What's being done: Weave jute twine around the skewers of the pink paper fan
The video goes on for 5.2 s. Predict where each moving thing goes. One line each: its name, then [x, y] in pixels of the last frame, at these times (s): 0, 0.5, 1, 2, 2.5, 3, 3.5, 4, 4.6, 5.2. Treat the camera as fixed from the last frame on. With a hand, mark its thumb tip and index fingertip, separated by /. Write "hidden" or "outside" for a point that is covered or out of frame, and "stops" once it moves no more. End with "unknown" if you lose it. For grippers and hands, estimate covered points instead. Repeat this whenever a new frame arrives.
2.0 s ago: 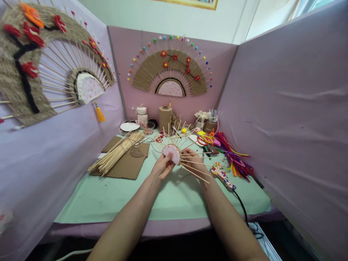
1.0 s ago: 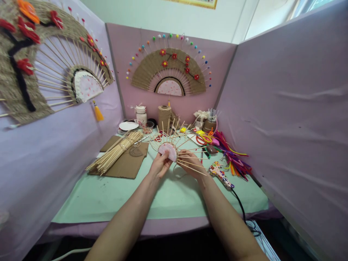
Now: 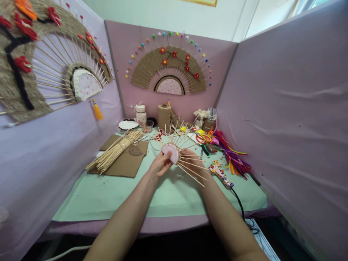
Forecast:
pink paper fan with skewers: [171, 152] [161, 146] [159, 145] [155, 146] [151, 143] [148, 144] [151, 146] [151, 145] [152, 145] [163, 149]
jute twine strand: [182, 152] [174, 154] [172, 156] [174, 154] [186, 152] [184, 152] [165, 167] [166, 167] [174, 159] [176, 157]
left hand: [172, 152]/[171, 148] [163, 146]/[160, 142] [159, 144]/[155, 141] [163, 145]/[166, 144] [161, 144]/[159, 143] [155, 142]/[156, 142] [157, 144]/[159, 142] [157, 143]/[158, 144] [160, 144]/[161, 145] [174, 151]/[172, 146]
right hand: [181, 153]/[182, 153] [176, 160]/[177, 152] [172, 159]/[171, 160] [173, 154]/[171, 154] [195, 144]/[196, 144] [189, 147]/[189, 146] [165, 176]/[166, 177] [171, 173]/[167, 175] [178, 159]/[176, 153] [179, 159]/[181, 145]

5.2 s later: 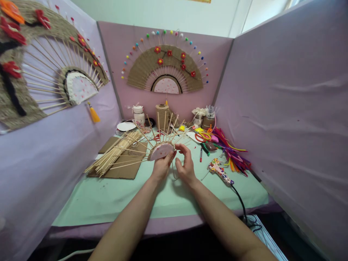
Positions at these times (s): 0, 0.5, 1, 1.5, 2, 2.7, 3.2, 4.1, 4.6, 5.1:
jute twine strand: [175, 157] [175, 155] [173, 155] [173, 154] [171, 154] [171, 155] [176, 154] [179, 152] [179, 149] [175, 164]
left hand: [172, 151]/[170, 146] [173, 151]/[170, 146] [170, 150]/[167, 147] [170, 150]/[167, 147] [166, 149]/[165, 148] [165, 148]/[165, 149] [167, 149]/[167, 150] [171, 150]/[170, 149] [165, 148]/[164, 147] [163, 148]/[163, 147]
right hand: [178, 159]/[180, 144] [177, 159]/[178, 146] [176, 160]/[177, 146] [174, 161]/[177, 146] [174, 161]/[175, 148] [171, 159]/[173, 152] [177, 153]/[176, 155] [180, 152]/[180, 148] [179, 152]/[179, 154] [203, 157]/[201, 153]

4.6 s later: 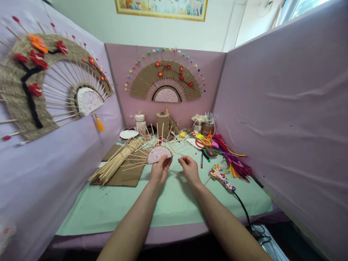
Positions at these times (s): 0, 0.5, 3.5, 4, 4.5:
jute twine strand: [180, 156] [176, 171] stops
colorful patterned glue gun: [221, 178] [221, 178] hidden [189, 171] [189, 170]
right hand: [179, 158]/[180, 161] [203, 163]/[202, 159] unknown

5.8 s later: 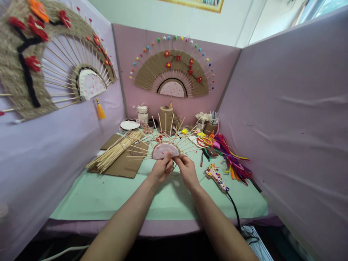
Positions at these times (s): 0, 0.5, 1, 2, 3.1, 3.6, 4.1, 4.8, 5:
pink paper fan with skewers: [165, 149] [163, 149] [162, 149] [164, 148] [163, 149] [163, 149] [162, 149] [158, 147] [150, 144]
jute twine strand: [175, 158] [179, 156] [180, 158] [188, 150] [179, 147] [176, 151] [176, 152] [177, 151] [181, 151]
left hand: [171, 152]/[166, 167] [169, 150]/[172, 152] [168, 150]/[173, 153] [167, 150]/[174, 154] [166, 150]/[171, 154] [167, 151]/[169, 154] [166, 153]/[169, 154] [165, 151]/[164, 151] [159, 147]/[157, 147]
right hand: [176, 157]/[173, 160] [181, 160]/[177, 160] [182, 160]/[178, 162] [191, 147]/[191, 149] [181, 148]/[178, 145] [175, 152]/[176, 153] [175, 151]/[176, 151] [178, 151]/[177, 149] [185, 151]/[184, 151]

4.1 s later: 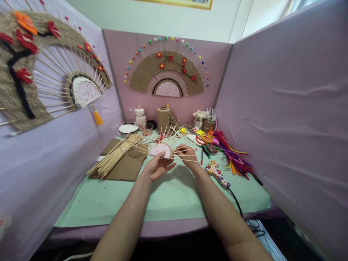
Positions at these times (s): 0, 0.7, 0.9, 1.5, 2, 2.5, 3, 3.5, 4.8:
pink paper fan with skewers: [160, 149] [156, 148] [149, 145] [155, 148] [168, 153] [169, 155] [168, 154] [159, 149] [166, 153]
jute twine strand: [175, 152] [175, 150] [180, 150] [179, 147] [179, 148] [180, 149] [182, 146] [185, 144] [186, 145]
left hand: [165, 153]/[167, 154] [163, 151]/[163, 152] [157, 148]/[155, 148] [159, 150]/[161, 151] [173, 155]/[176, 156] [175, 157]/[178, 157] [175, 159]/[178, 157] [164, 152]/[165, 150] [170, 157]/[173, 156]
right hand: [173, 151]/[175, 151] [176, 150]/[176, 148] [183, 150]/[183, 149] [180, 146]/[182, 148] [176, 147]/[177, 149] [177, 146]/[179, 149] [181, 144]/[182, 147] [187, 142]/[188, 145] [188, 142]/[188, 143]

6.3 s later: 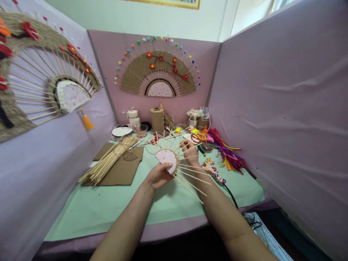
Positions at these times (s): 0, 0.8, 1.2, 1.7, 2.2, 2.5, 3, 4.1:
pink paper fan with skewers: [167, 159] [155, 153] [157, 155] [160, 157] [166, 161] [165, 162] [164, 161] [154, 156]
jute twine strand: [181, 147] [184, 142] [187, 141] [177, 147] [174, 149] [173, 148] [174, 149] [185, 146]
left hand: [173, 165]/[175, 160] [161, 157]/[161, 152] [163, 160]/[163, 155] [164, 164]/[168, 158] [171, 169]/[175, 164] [170, 170]/[174, 162] [169, 164]/[174, 161] [160, 159]/[162, 156]
right hand: [181, 143]/[181, 144] [187, 139]/[188, 138] [190, 139]/[192, 137] [178, 145]/[178, 146] [174, 146]/[175, 148] [174, 147]/[174, 148] [174, 146]/[175, 148] [187, 142]/[187, 140]

